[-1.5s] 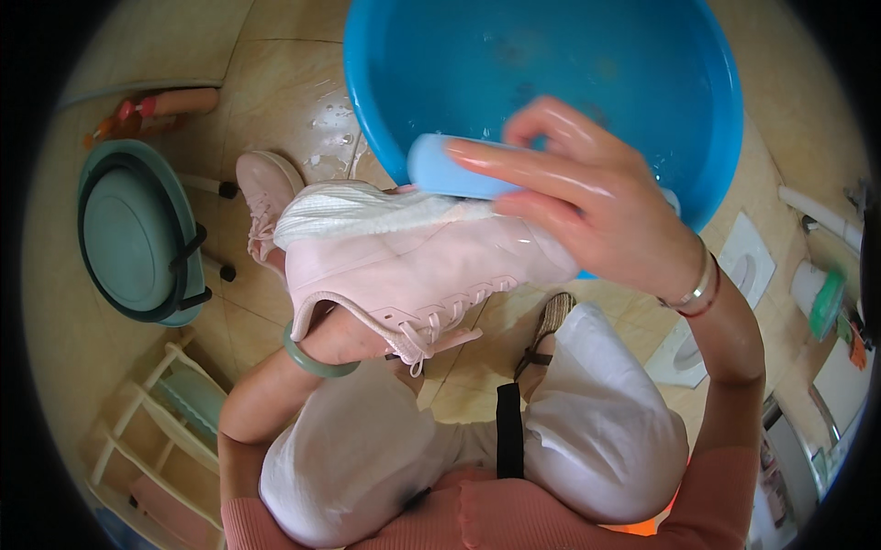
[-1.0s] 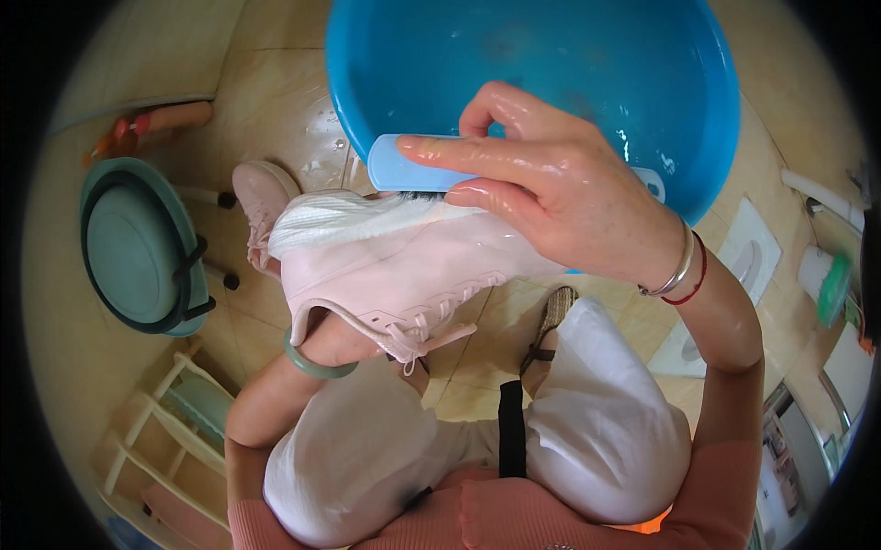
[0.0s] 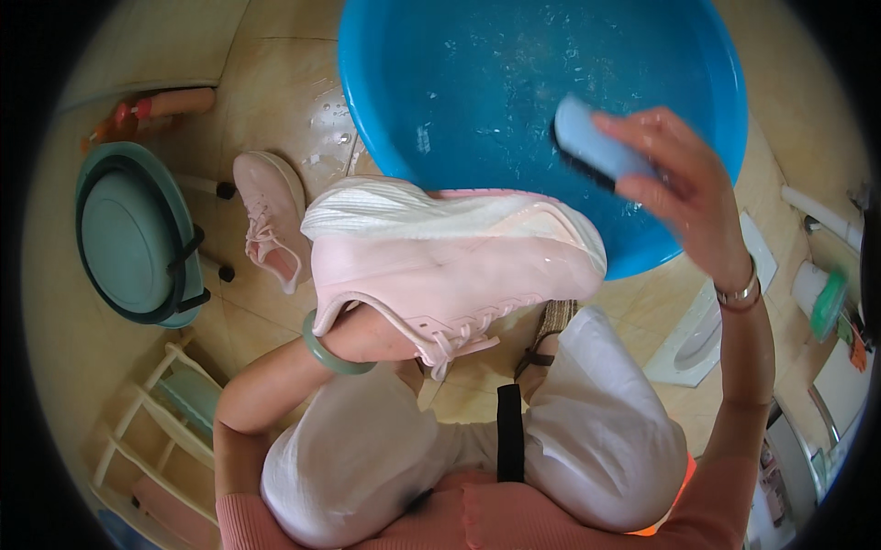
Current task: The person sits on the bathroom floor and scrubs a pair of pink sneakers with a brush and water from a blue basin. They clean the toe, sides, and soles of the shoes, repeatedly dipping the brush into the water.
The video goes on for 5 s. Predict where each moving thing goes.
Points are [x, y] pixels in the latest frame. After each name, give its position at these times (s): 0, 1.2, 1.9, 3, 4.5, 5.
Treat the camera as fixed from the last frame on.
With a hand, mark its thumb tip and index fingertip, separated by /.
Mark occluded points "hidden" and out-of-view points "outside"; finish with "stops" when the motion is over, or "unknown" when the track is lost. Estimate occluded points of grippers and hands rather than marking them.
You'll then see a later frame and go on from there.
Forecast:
pink sneaker with white sole: [443, 264] [445, 254] [440, 257] [448, 253] [489, 267] [456, 264]
light blue scrub brush: [606, 148] [581, 196] [585, 201] [597, 130] [521, 148] [514, 144]
left hand: [415, 255]/[471, 246] [451, 272]/[486, 247] [454, 296]/[485, 268] [471, 315]/[492, 281] [468, 314]/[513, 272] [471, 253]/[447, 189]
right hand: [615, 184]/[593, 127] [596, 222]/[563, 181] [604, 232]/[578, 191] [601, 154]/[584, 113] [526, 159]/[482, 130] [515, 128]/[489, 119]

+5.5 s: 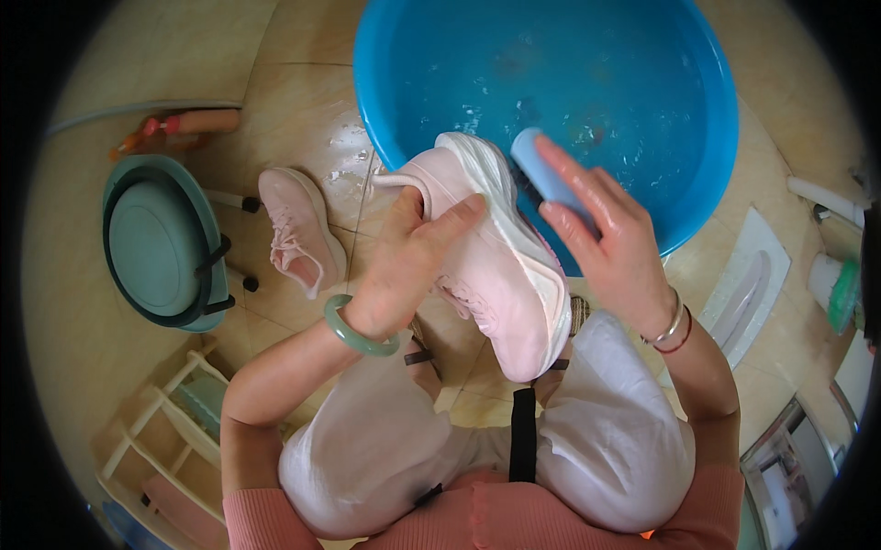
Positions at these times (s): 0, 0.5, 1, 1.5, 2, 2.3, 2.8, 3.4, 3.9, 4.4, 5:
pink sneaker with white sole: [487, 250] [497, 255] [502, 260] [503, 260] [503, 257] [507, 259] [484, 237] [444, 216] [444, 200] [458, 208] [448, 196]
light blue scrub brush: [551, 179] [515, 150] [519, 143] [529, 110] [543, 198] [520, 137] [495, 120] [547, 140] [534, 190] [501, 112] [535, 186]
left hand: [480, 196]/[471, 176] [493, 202]/[487, 164] [505, 215]/[502, 170] [506, 234]/[506, 187] [506, 229]/[506, 182] [512, 227]/[508, 181] [500, 289]/[515, 251] [491, 247]/[489, 225] [494, 229]/[497, 209] [497, 245]/[506, 216] [495, 233]/[501, 207]
right hand: [550, 210]/[544, 145] [519, 175]/[507, 131] [521, 167]/[512, 117] [521, 120]/[519, 94] [554, 231]/[543, 174] [521, 167]/[515, 120] [509, 142]/[507, 101] [549, 156]/[547, 116] [530, 240]/[541, 174] [507, 136]/[498, 100] [532, 232]/[543, 175]

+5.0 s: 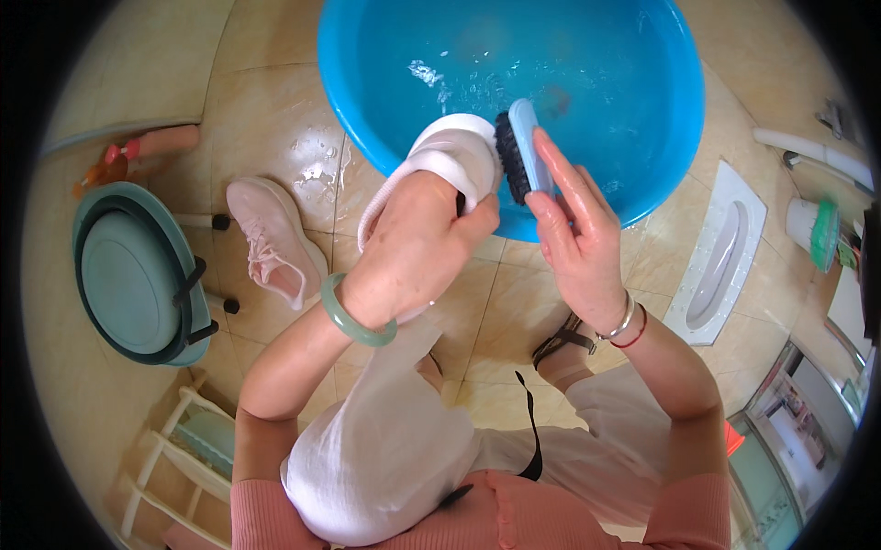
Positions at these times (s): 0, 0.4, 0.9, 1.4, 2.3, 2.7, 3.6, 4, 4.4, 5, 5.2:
pink sneaker with white sole: [434, 176] [430, 212] [431, 226] [430, 241] [421, 260] [424, 256] [428, 255] [433, 255] [435, 235] [428, 184] [418, 184]
light blue scrub brush: [523, 154] [486, 140] [535, 115] [475, 190] [553, 211] [492, 194] [529, 119] [527, 161] [431, 132] [482, 82] [490, 121]
left hand: [488, 207]/[489, 180] [505, 246]/[525, 221] [502, 271]/[535, 232] [499, 258]/[520, 226] [475, 270]/[506, 240] [476, 267]/[507, 239] [472, 310]/[486, 271] [470, 309]/[492, 276] [455, 290]/[481, 259] [445, 192]/[429, 151] [431, 169]/[421, 138]
right hand: [526, 201]/[531, 142] [523, 180]/[481, 140] [545, 135]/[526, 109] [509, 212]/[468, 183] [576, 230]/[541, 204] [525, 214]/[487, 192] [554, 139]/[526, 106] [559, 190]/[520, 139] [457, 133]/[423, 115] [506, 108]/[475, 60] [515, 168]/[495, 108]

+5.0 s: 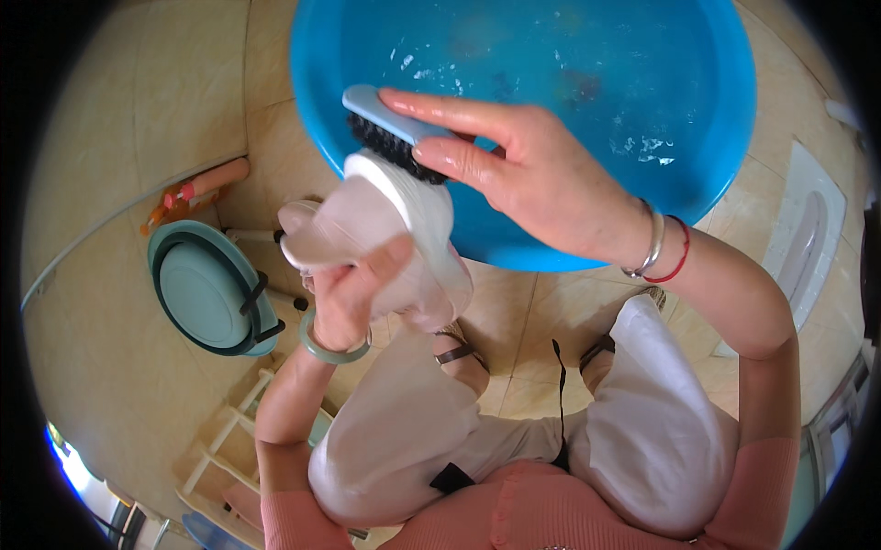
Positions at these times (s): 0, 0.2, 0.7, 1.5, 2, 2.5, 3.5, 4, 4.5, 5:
pink sneaker with white sole: [392, 236] [382, 238] [379, 242] [374, 236] [379, 237] [362, 237] [376, 273] [385, 261] [406, 252] [409, 258]
light blue scrub brush: [402, 135] [439, 163] [407, 147] [378, 103] [395, 109] [477, 149] [368, 165] [419, 183] [501, 112] [467, 199]
left hand: [400, 248]/[400, 195] [386, 226]/[388, 186] [390, 225]/[388, 184] [396, 222]/[398, 177] [347, 186]/[368, 157] [296, 203]/[329, 175] [381, 281]/[413, 215] [349, 217]/[428, 215] [387, 221]/[459, 224] [448, 261]/[498, 237]
right hand: [429, 160]/[396, 106] [477, 208]/[441, 148] [440, 194]/[401, 128] [402, 131]/[385, 101] [427, 150]/[397, 88] [511, 183]/[474, 138] [385, 169]/[365, 155] [454, 197]/[414, 146] [521, 127]/[496, 100] [509, 220]/[461, 186]

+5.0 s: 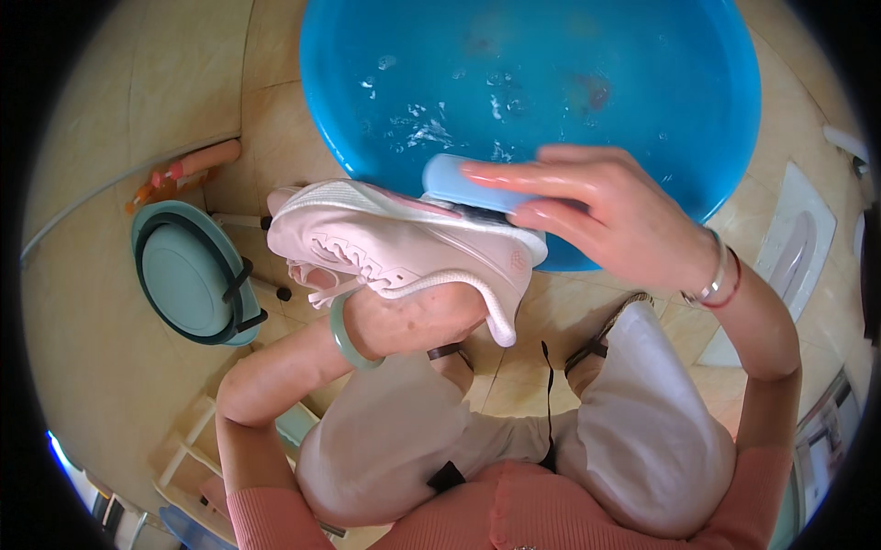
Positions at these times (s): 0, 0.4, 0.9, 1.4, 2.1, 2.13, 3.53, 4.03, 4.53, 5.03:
pink sneaker with white sole: [413, 247] [409, 254] [394, 248] [384, 264] [355, 204] [350, 208] [380, 212] [407, 201] stops
light blue scrub brush: [482, 190] [532, 205] [463, 178] [461, 191] [526, 118] [517, 125] [427, 118] [433, 132] [413, 105] [418, 74]
left hand: [453, 252]/[502, 232] [485, 311]/[516, 264] [451, 304]/[480, 267] [358, 275]/[418, 243] [382, 235]/[412, 217] [381, 238]/[411, 216] [421, 254]/[453, 255] [425, 252]/[445, 224] [423, 256]/[449, 232] [422, 253]/[445, 226]
right hand: [522, 214]/[476, 177] [571, 234]/[528, 198] [463, 275]/[441, 155] [458, 297]/[461, 157] [546, 154]/[525, 98] [539, 170]/[521, 112] [429, 137]/[439, 83] [458, 189]/[447, 119] [445, 161]/[437, 94] [446, 127]/[439, 61]

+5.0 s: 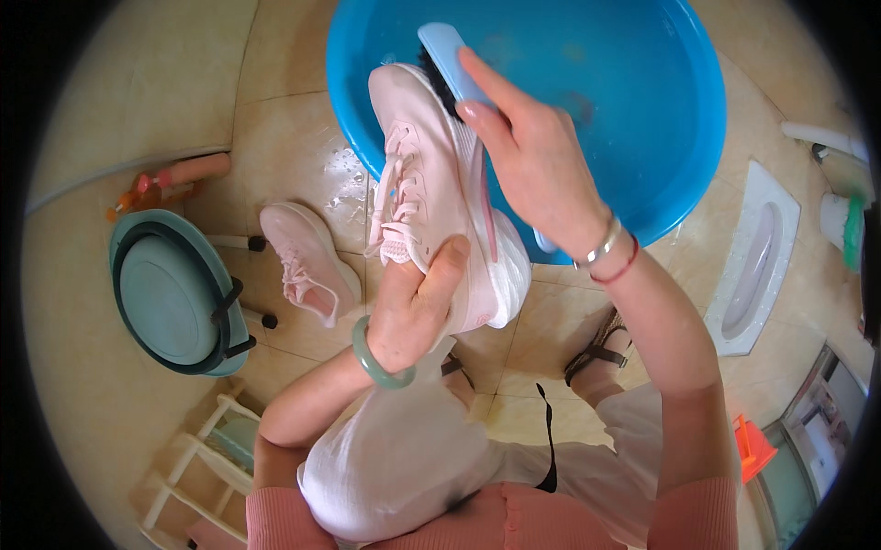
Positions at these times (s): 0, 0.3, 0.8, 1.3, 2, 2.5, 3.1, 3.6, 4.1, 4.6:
pink sneaker with white sole: [443, 199] [434, 199] [428, 209] [450, 201] [309, 339] [318, 375] [286, 385] stops
pink sneaker with white sole: [308, 261] [308, 261] [308, 261] [308, 261] [308, 261] [308, 261] [308, 261] [308, 240] [293, 226] [309, 188]
light blue scrub brush: [457, 80] [490, 149] [530, 116] [489, 68] [543, 113] [503, 91] [516, 86] [515, 126] [490, 87] [423, 163]
left hand: [461, 246]/[476, 223] [457, 246]/[471, 213] [444, 273]/[451, 227] [459, 292]/[465, 227] [380, 362]/[382, 322] [371, 392]/[359, 377] [322, 303]/[307, 296] [343, 262]/[335, 267] [320, 240]/[322, 220] [376, 211]/[390, 216]
right hand: [482, 129]/[475, 71] [505, 185]/[499, 123] [540, 150]/[539, 116] [507, 109]/[500, 63] [549, 139]/[543, 97] [524, 112]/[503, 78] [523, 112]/[516, 77] [517, 126]/[508, 118] [514, 134]/[506, 80] [451, 210]/[437, 143]

